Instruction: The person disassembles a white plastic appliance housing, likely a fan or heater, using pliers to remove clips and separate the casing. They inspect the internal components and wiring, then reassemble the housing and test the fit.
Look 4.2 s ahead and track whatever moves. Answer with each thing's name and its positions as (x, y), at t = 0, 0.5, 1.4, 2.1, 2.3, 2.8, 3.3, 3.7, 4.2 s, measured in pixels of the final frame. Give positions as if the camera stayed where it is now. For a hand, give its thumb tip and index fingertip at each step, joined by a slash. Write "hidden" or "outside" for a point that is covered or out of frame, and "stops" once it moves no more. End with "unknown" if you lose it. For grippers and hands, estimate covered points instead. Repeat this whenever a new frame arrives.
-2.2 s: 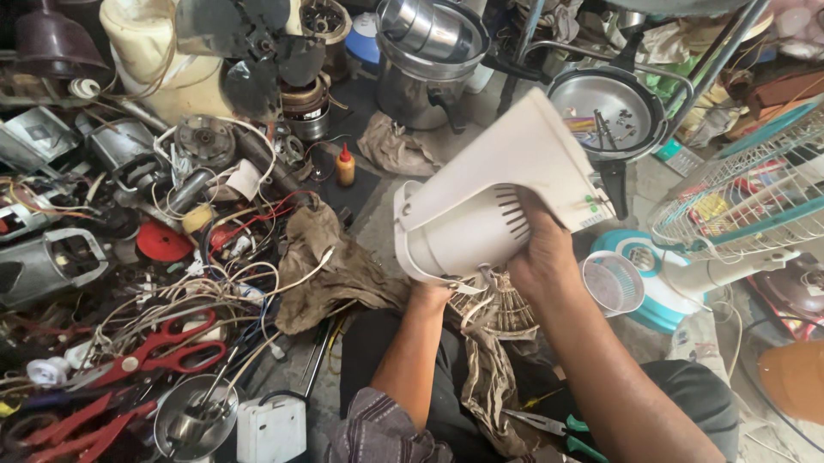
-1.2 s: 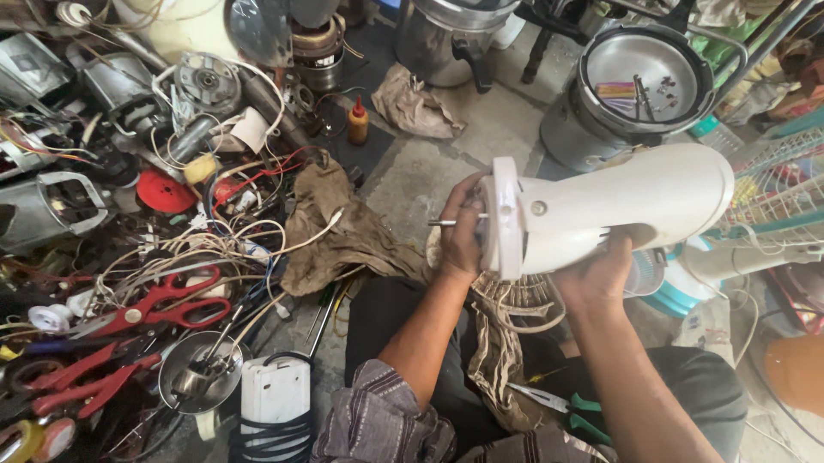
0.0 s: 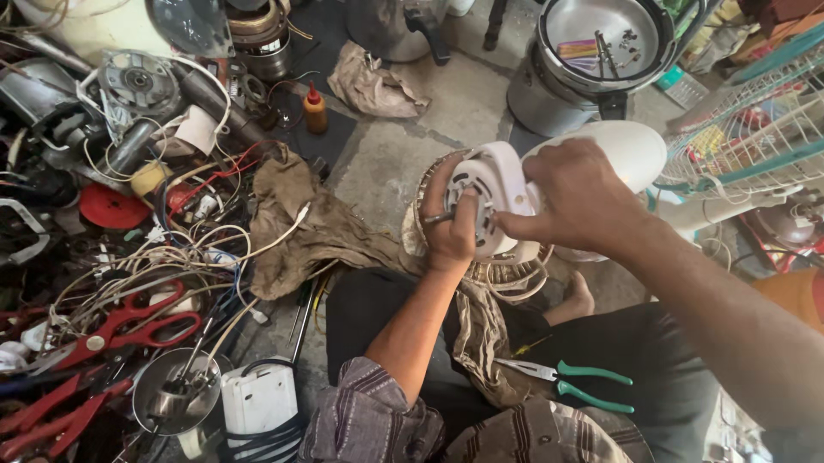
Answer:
white plastic fan motor housing: (541, 180) (559, 185) (561, 158) (569, 167) (557, 168) (565, 170) (558, 170) (575, 153) (572, 152)
left hand: (467, 194)/(460, 157) (544, 149)/(523, 103) (581, 214)/(624, 194) (533, 139)/(485, 102) (553, 122)/(467, 99) (562, 137)/(521, 108) (542, 137)/(479, 109) (598, 220)/(621, 179) (579, 205)/(619, 190)
right hand: (503, 224)/(526, 185) (585, 187)/(574, 153) (609, 169)/(589, 159) (632, 164)/(620, 122) (627, 164)/(619, 124) (624, 172)/(620, 126) (612, 174)/(621, 129) (613, 170)/(624, 129) (621, 173)/(627, 130)

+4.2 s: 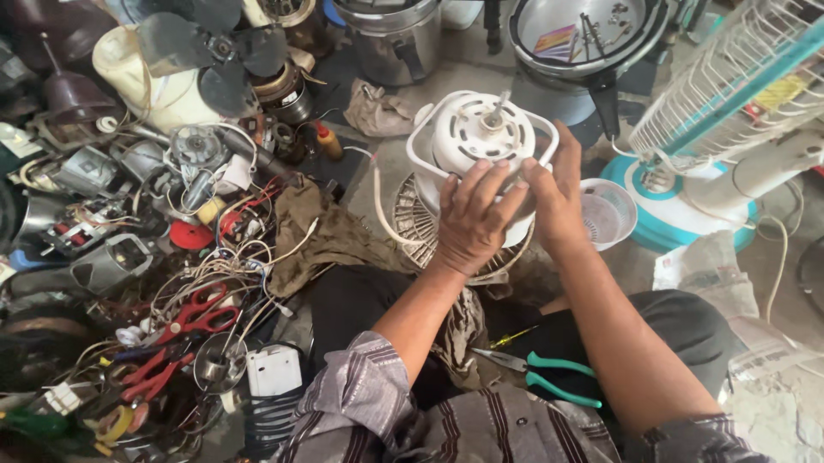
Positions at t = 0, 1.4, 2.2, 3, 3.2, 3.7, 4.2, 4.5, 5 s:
white plastic fan motor housing: (483, 152) (446, 129) (426, 188) (418, 225) (421, 198) (435, 183) (442, 181) (446, 187) (427, 181)
left hand: (504, 199)/(521, 181) (424, 111)/(424, 80) (393, 198)/(386, 170) (371, 247)/(378, 231) (365, 211)/(373, 206) (362, 168)/(363, 161) (366, 179)/(363, 159) (385, 264)/(399, 238) (359, 271)/(375, 243)
right hand: (530, 165)/(548, 122) (443, 184)/(475, 150) (451, 229)/(462, 184) (452, 253)/(438, 210) (442, 216)/(430, 167) (459, 119)/(451, 111) (476, 126)/(466, 122) (482, 125)/(475, 123) (464, 124)/(457, 119)

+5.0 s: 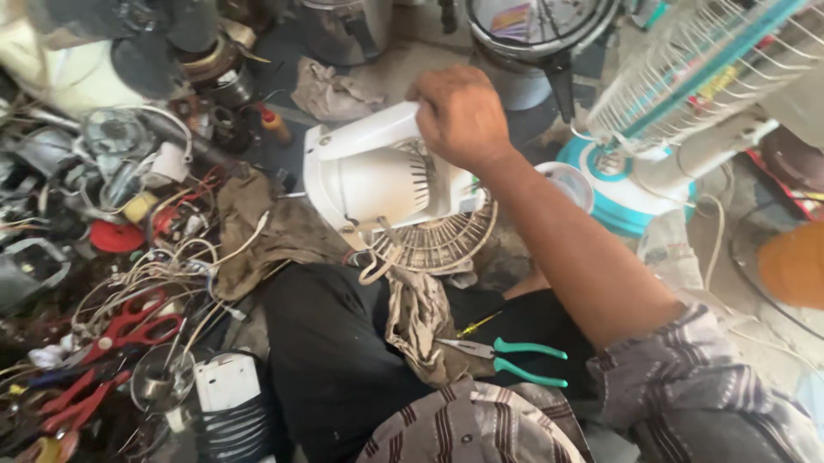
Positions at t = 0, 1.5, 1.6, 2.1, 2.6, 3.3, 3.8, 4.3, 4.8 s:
white plastic fan motor housing: (389, 167) (396, 172) (396, 173) (393, 171) (414, 162) (410, 161) (414, 151) stops
teal-handled long-nose pliers: (494, 354) (494, 354) (494, 354) (494, 354) (501, 353) (472, 224) (488, 181) (485, 189) (483, 192)
left hand: (313, 281)/(331, 247) (374, 159)/(350, 127) (376, 158)/(356, 129) (368, 153)/(350, 129) (371, 150)/(355, 132) (366, 162)/(349, 132) (371, 160)/(361, 138) stops
right hand: (428, 103)/(420, 98) (432, 116)/(415, 100) (432, 114)/(415, 100) (431, 116)/(414, 99) (529, 391)/(523, 360) (477, 266)/(456, 259) (496, 227)/(510, 213) (481, 229)/(498, 223) (474, 237)/(477, 231)

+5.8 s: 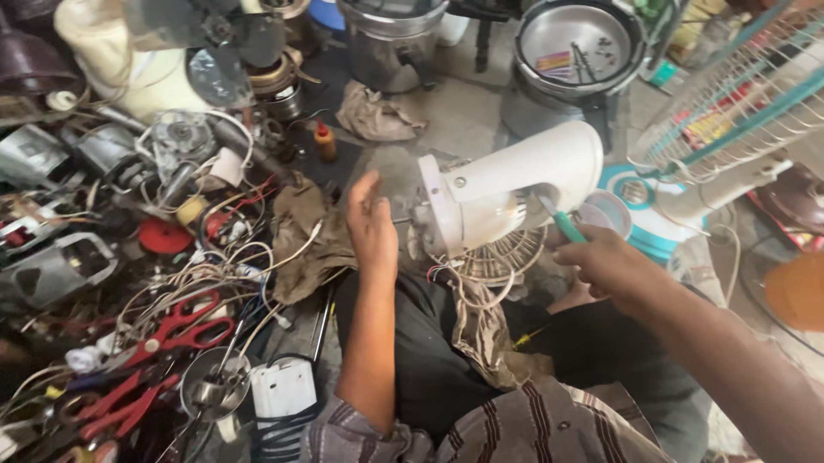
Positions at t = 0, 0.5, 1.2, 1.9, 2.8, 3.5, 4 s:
white plastic fan motor housing: (506, 193) (524, 186) (527, 184) (520, 177) (506, 198) (490, 172) (508, 173)
teal-handled long-nose pliers: (561, 219) (568, 221) (561, 220) (600, 327) (564, 374) (557, 370) (554, 379)
left hand: (384, 200)/(375, 167) (481, 162)/(494, 161) (448, 120)/(473, 149) (468, 131)/(459, 146) (456, 201)/(440, 202) (447, 173)/(435, 182) (487, 184)/(451, 177)
right hand: (560, 256)/(552, 245) (569, 258)/(563, 251) (572, 258)/(560, 245) (629, 375)/(620, 350) (603, 399)/(605, 376) (595, 396)/(598, 372) (546, 324)/(567, 263)

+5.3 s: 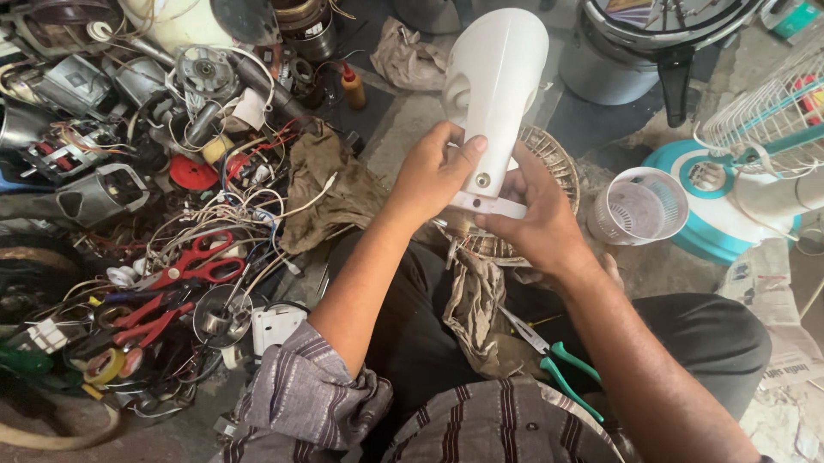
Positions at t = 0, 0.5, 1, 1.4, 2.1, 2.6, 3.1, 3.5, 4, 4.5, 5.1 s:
white plastic fan motor housing: (493, 113) (492, 124) (493, 121) (482, 116) (476, 130) (470, 147) (494, 142) (500, 139) (513, 122) (514, 116) (502, 123)
left hand: (480, 143)/(468, 146) (531, 30)/(504, 11) (519, 24)/(487, 20) (434, 27)/(412, 38) (405, 69)/(393, 33) (360, 93)/(385, 86) (424, 75)/(454, 68) (432, 76)/(453, 94) (438, 65)/(454, 95) (437, 55)/(456, 69) (439, 34)/(456, 52)
right hand: (478, 222)/(498, 141) (496, 221)/(511, 140) (510, 203)/(531, 169) (562, 149)/(577, 129) (613, 90)/(558, 101) (609, 38)/(566, 123) (612, 51)/(577, 115) (589, 60)/(579, 121) (589, 38)/(574, 100) (597, 25)/(584, 83) (580, 29)/(571, 64)

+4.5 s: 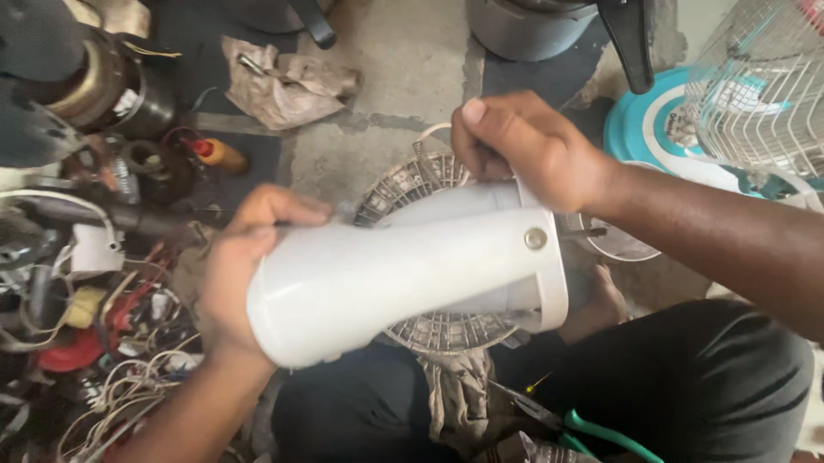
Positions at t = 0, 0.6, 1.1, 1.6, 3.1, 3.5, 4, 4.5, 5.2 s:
white plastic fan motor housing: (406, 270) (405, 206) (404, 214) (407, 233) (424, 228) (424, 233) (412, 205) (419, 186) (395, 200)
left hand: (263, 226)/(303, 221) (280, 121)/(315, 131) (249, 130)/(284, 134) (360, 206)/(295, 157) (360, 197)/(315, 176) (360, 200)/(315, 177) (385, 267)/(334, 267) (430, 278)/(412, 259) (464, 297)/(437, 286)
right hand: (479, 106)/(487, 172) (462, 69)/(466, 115) (497, 87)/(462, 116) (546, 165)/(516, 140) (536, 195)/(534, 201) (539, 199)/(539, 208) (540, 205)/(536, 210) (533, 220)/(544, 223) (502, 250)/(508, 210)

